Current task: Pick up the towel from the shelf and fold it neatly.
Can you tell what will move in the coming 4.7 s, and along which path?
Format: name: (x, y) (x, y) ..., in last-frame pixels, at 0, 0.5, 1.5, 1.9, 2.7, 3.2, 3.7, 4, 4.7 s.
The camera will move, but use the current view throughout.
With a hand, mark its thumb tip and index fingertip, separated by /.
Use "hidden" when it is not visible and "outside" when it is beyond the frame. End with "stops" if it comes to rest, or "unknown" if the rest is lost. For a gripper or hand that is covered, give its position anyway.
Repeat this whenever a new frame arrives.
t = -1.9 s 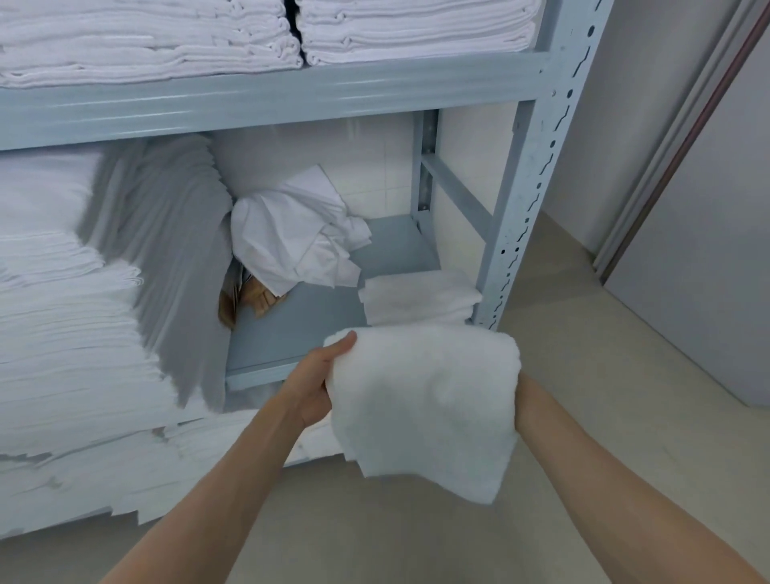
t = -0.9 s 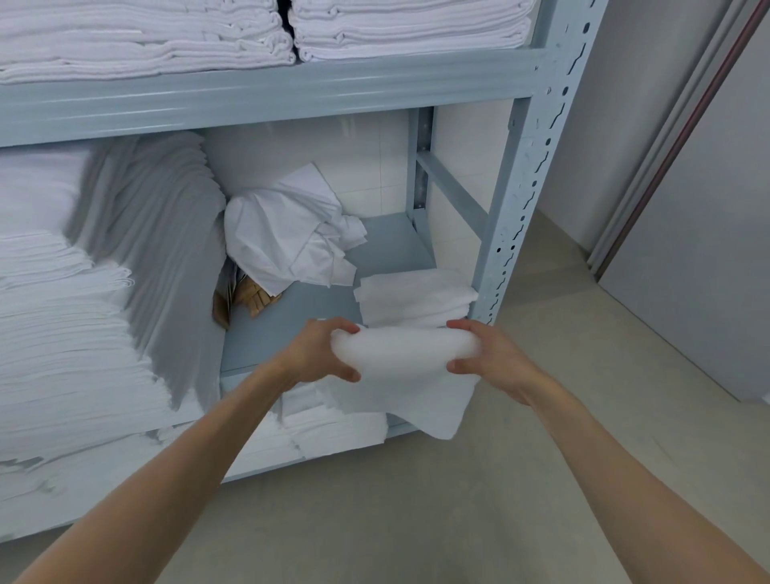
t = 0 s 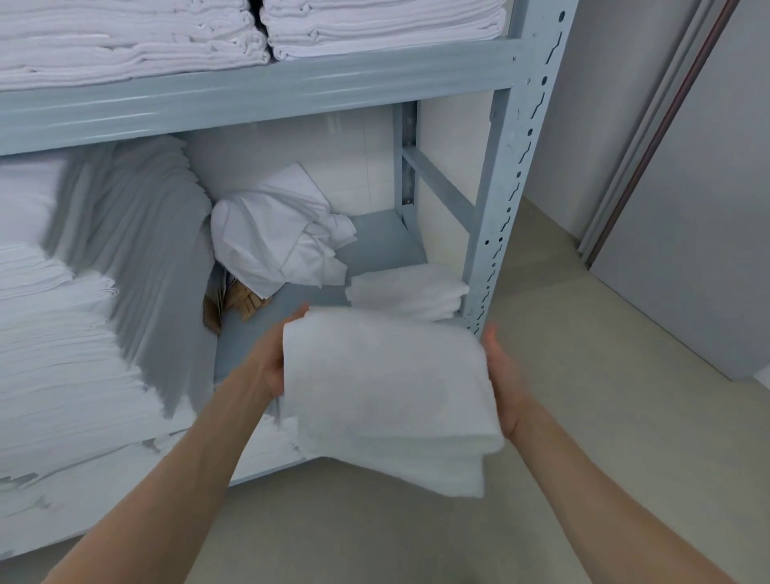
white towel: (391, 388) (397, 389) (421, 318) (448, 319) (421, 287) (403, 278) (408, 277) (408, 283) (421, 276)
left hand: (311, 308)/(338, 328) (347, 368)/(349, 359) (340, 305)/(360, 304) (360, 285)/(384, 302) (380, 295)/(354, 276) (376, 277)/(355, 262) (400, 268)/(393, 250) (401, 279)/(393, 263) (395, 239)/(406, 241)
right hand: (483, 322)/(435, 335) (451, 377)/(440, 370) (500, 311)/(495, 317) (541, 277)/(491, 299) (462, 276)/(470, 259) (443, 263)/(446, 243) (414, 264)/(419, 247) (417, 273)/(421, 257) (458, 228)/(446, 226)

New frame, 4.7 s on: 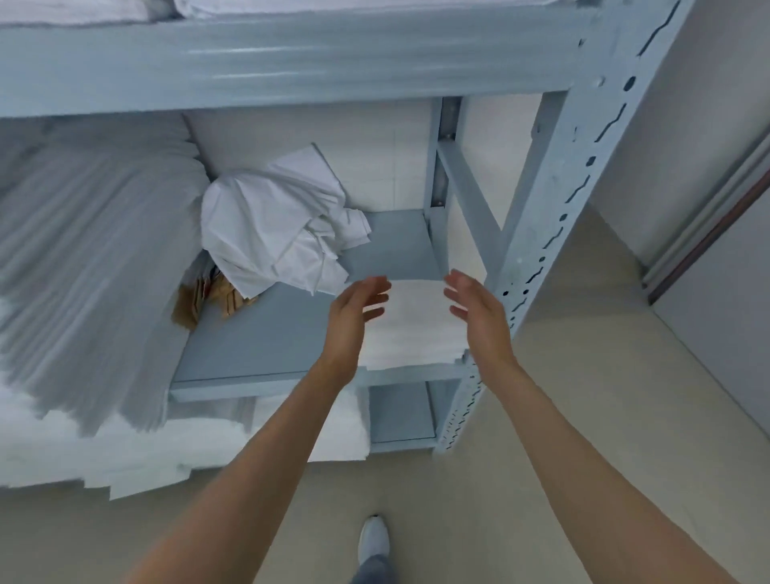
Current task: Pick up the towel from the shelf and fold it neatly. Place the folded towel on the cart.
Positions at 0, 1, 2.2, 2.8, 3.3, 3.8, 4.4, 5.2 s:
white towel: (413, 318) (413, 318) (400, 313) (400, 314) (377, 329) (376, 326) (409, 348) outside
stack of folded white towels: (413, 359) (413, 359) (400, 356) (402, 358) (381, 379) (382, 373) (409, 403) (767, 551)
left hand: (369, 283)/(387, 284) (358, 444)/(386, 408) (359, 310)/(339, 325) (361, 319)/(359, 330) (328, 335)/(337, 353) (329, 334)/(332, 347) (357, 351)/(359, 357) (705, 449)/(682, 433)
right hand: (457, 282)/(445, 273) (553, 389)/(522, 375) (450, 313)/(457, 336) (448, 323)/(446, 332) (430, 327)/(426, 346) (425, 324)/(420, 334) (470, 360)/(460, 367) outside

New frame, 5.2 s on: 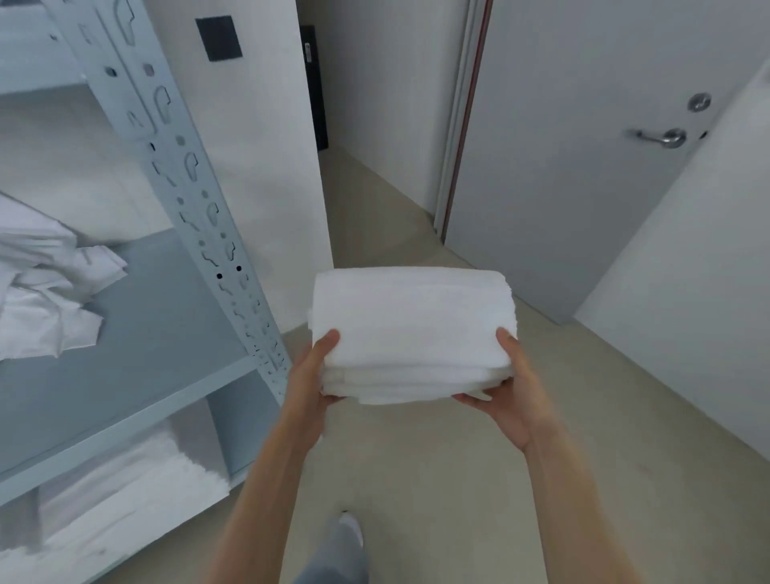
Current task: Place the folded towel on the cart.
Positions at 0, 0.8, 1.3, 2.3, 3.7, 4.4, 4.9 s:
white towel: (413, 318) (469, 136) (465, 78) (370, 30) outside outside (262, 5)
stack of folded white towels: (413, 384) (467, 175) (469, 108) (375, 48) outside (291, 1) (272, 8)
left hand: (336, 336)/(341, 332) (423, 151)/(423, 155) (433, 90)/(428, 100) (353, 35)/(350, 44) outside outside/(273, 6) (262, 16)/(259, 27)
right hand: (490, 333)/(472, 332) (518, 145)/(502, 157) (498, 84)/(487, 97) (392, 37)/(387, 49) outside outside/(290, 8) (265, 17)/(263, 27)

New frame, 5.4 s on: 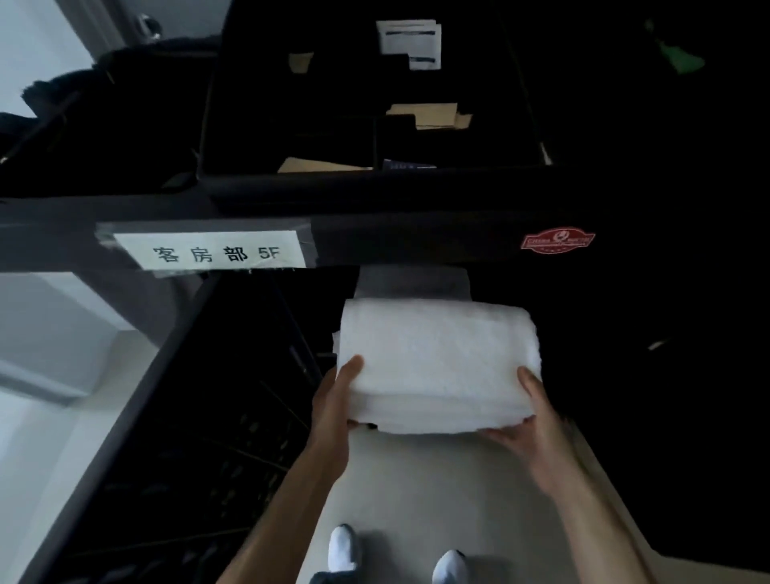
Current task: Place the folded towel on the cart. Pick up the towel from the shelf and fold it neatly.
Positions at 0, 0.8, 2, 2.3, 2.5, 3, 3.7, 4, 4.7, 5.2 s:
white towel: (438, 352) (426, 264) (422, 272) (418, 276) (417, 277) (417, 277) hidden hidden hidden hidden
stack of folded white towels: (438, 415) (422, 298) (417, 298) (421, 292) (416, 299) (416, 299) hidden hidden hidden hidden
left hand: (361, 361)/(363, 357) (378, 249)/(372, 253) (391, 256)/(385, 238) (377, 292)/(367, 274) (371, 292)/(364, 286) (173, 291)/(212, 287) outside unknown
right hand: (516, 372)/(500, 368) (476, 255)/(470, 260) (447, 259)/(460, 257) (432, 293)/(441, 263) (404, 303)/(409, 271) (214, 309)/(199, 291) outside outside outside outside

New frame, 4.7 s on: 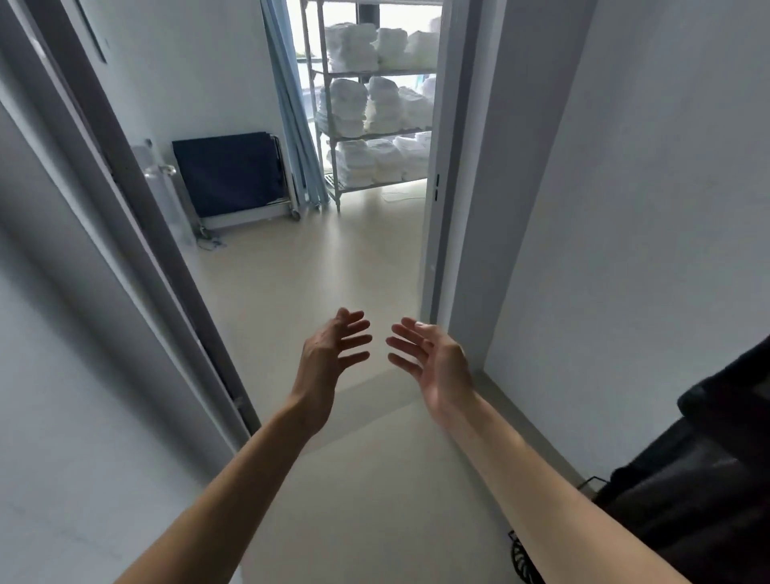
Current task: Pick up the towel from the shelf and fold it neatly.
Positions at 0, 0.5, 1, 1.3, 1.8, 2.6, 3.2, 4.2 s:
left hand: (341, 313)/(365, 315) (311, 223)/(334, 230) (301, 156)/(316, 159) (288, 140)/(300, 143) (283, 113)/(292, 116) (306, 100)/(311, 104) (352, 97)/(356, 98) (427, 85)/(429, 87)
right hand: (417, 329)/(401, 322) (363, 241)/(351, 236) (349, 171)/(341, 167) (338, 155)/(330, 153) (328, 127)/(322, 125) (339, 110)/(335, 109) (377, 103)/(374, 104) (442, 93)/(441, 92)

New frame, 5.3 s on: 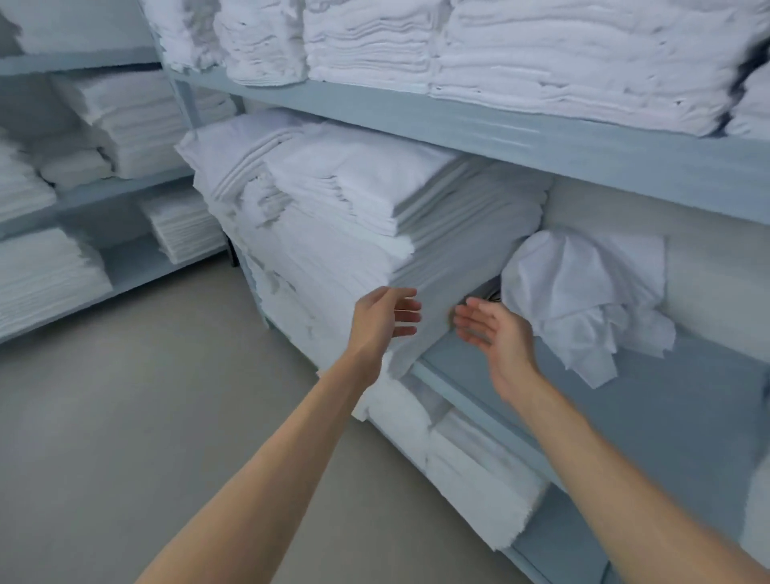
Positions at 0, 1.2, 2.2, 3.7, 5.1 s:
crumpled white cloth: (586, 301) (586, 301) (571, 304) (584, 365) (548, 439)
left hand: (409, 295)/(418, 298) (529, 297)/(533, 303) (498, 300)/(502, 302) (608, 381)/(596, 389) (480, 391)/(504, 399)
right hand: (481, 306)/(467, 302) (555, 314)/(548, 312) (536, 295)/(537, 300) (659, 318)/(653, 318) (608, 484)/(598, 495)

